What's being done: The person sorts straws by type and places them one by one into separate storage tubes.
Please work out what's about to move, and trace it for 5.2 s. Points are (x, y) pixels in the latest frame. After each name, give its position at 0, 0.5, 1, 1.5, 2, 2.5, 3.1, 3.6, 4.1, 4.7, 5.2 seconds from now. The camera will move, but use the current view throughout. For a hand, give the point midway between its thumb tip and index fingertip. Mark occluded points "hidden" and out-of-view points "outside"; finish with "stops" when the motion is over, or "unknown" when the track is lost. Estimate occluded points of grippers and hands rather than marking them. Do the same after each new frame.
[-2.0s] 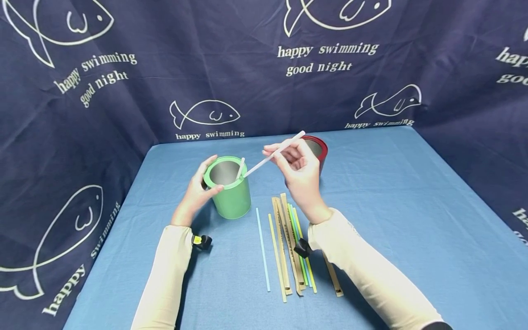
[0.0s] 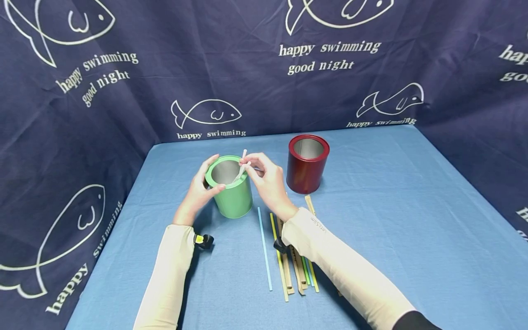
yellow straw: (314, 277) (314, 277) (314, 277) (314, 277) (314, 277) (314, 277) (314, 277) (314, 277) (314, 277) (314, 277) (307, 250)
right hand: (247, 164) (248, 163) (258, 163) (274, 163) (287, 166) (298, 171) (304, 181) (302, 195) (303, 210) (308, 223) (306, 230)

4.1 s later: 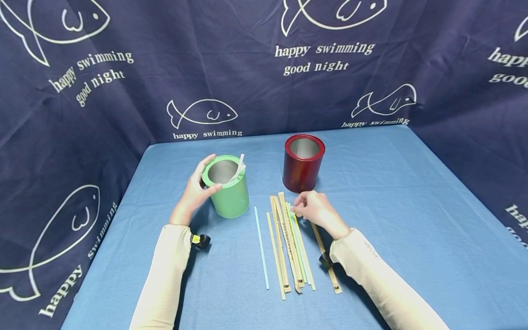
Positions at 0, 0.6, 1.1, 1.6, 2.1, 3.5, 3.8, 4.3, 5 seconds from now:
yellow straw: (303, 247) (303, 247) (303, 248) (302, 248) (303, 244) (304, 193) (304, 191) (303, 191) (293, 168)
right hand: (299, 209) (304, 223) (303, 229) (302, 229) (305, 225) (306, 182) (307, 181) (305, 182) (297, 161)

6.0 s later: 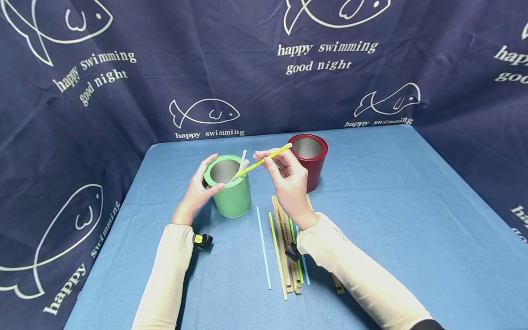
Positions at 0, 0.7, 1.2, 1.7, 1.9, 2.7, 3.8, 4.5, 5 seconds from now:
yellow straw: (262, 161) (244, 164) (242, 168) (239, 174) stops
right hand: (268, 158) (245, 161) (243, 163) (245, 165) (249, 166) (280, 172) (297, 208) (298, 225) (295, 224)

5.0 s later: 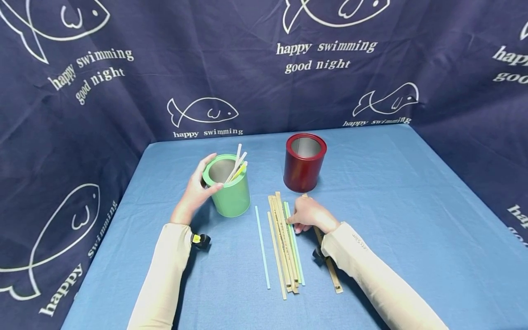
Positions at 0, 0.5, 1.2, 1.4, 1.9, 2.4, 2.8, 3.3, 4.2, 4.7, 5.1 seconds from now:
light blue straw: (295, 244) (297, 234) (298, 205) (297, 199) (296, 189) (290, 165) (278, 155) (265, 156) (247, 161) (244, 165) (242, 168)
right hand: (295, 224) (300, 215) (301, 190) (300, 185) (299, 179) (295, 161) (287, 149) (272, 151) (247, 160) (244, 164) (244, 165)

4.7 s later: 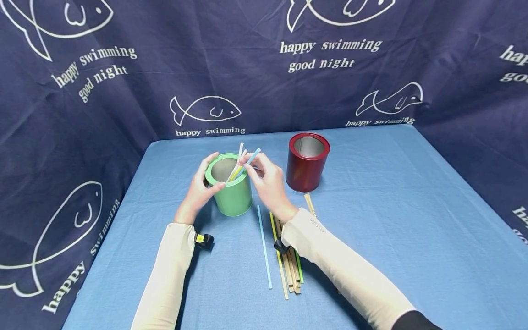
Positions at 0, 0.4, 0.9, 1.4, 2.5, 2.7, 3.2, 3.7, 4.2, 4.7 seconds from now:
light blue straw: (247, 164) (244, 167) (242, 171) (238, 173) stops
green straw: (300, 268) (300, 268) (300, 268) (300, 268) (300, 268) (300, 268) (300, 268) (300, 268) (296, 243) (295, 243)
right hand: (247, 163) (247, 164) (248, 163) (265, 162) (296, 186) (295, 191) (296, 208) (299, 227) stops

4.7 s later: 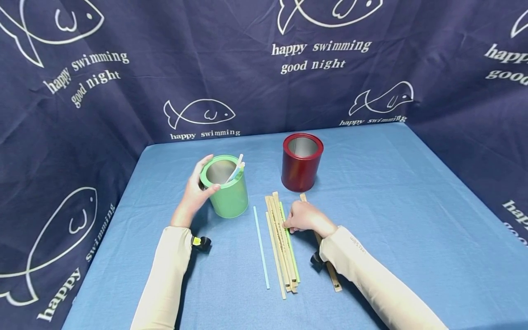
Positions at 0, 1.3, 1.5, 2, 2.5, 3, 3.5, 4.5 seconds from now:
green straw: (290, 242) (294, 212) (295, 204) (295, 191) (294, 187) (293, 169) (275, 157) (251, 160)
right hand: (293, 229) (296, 200) (297, 194) (296, 183) (295, 181) (293, 168) (279, 154) (253, 159)

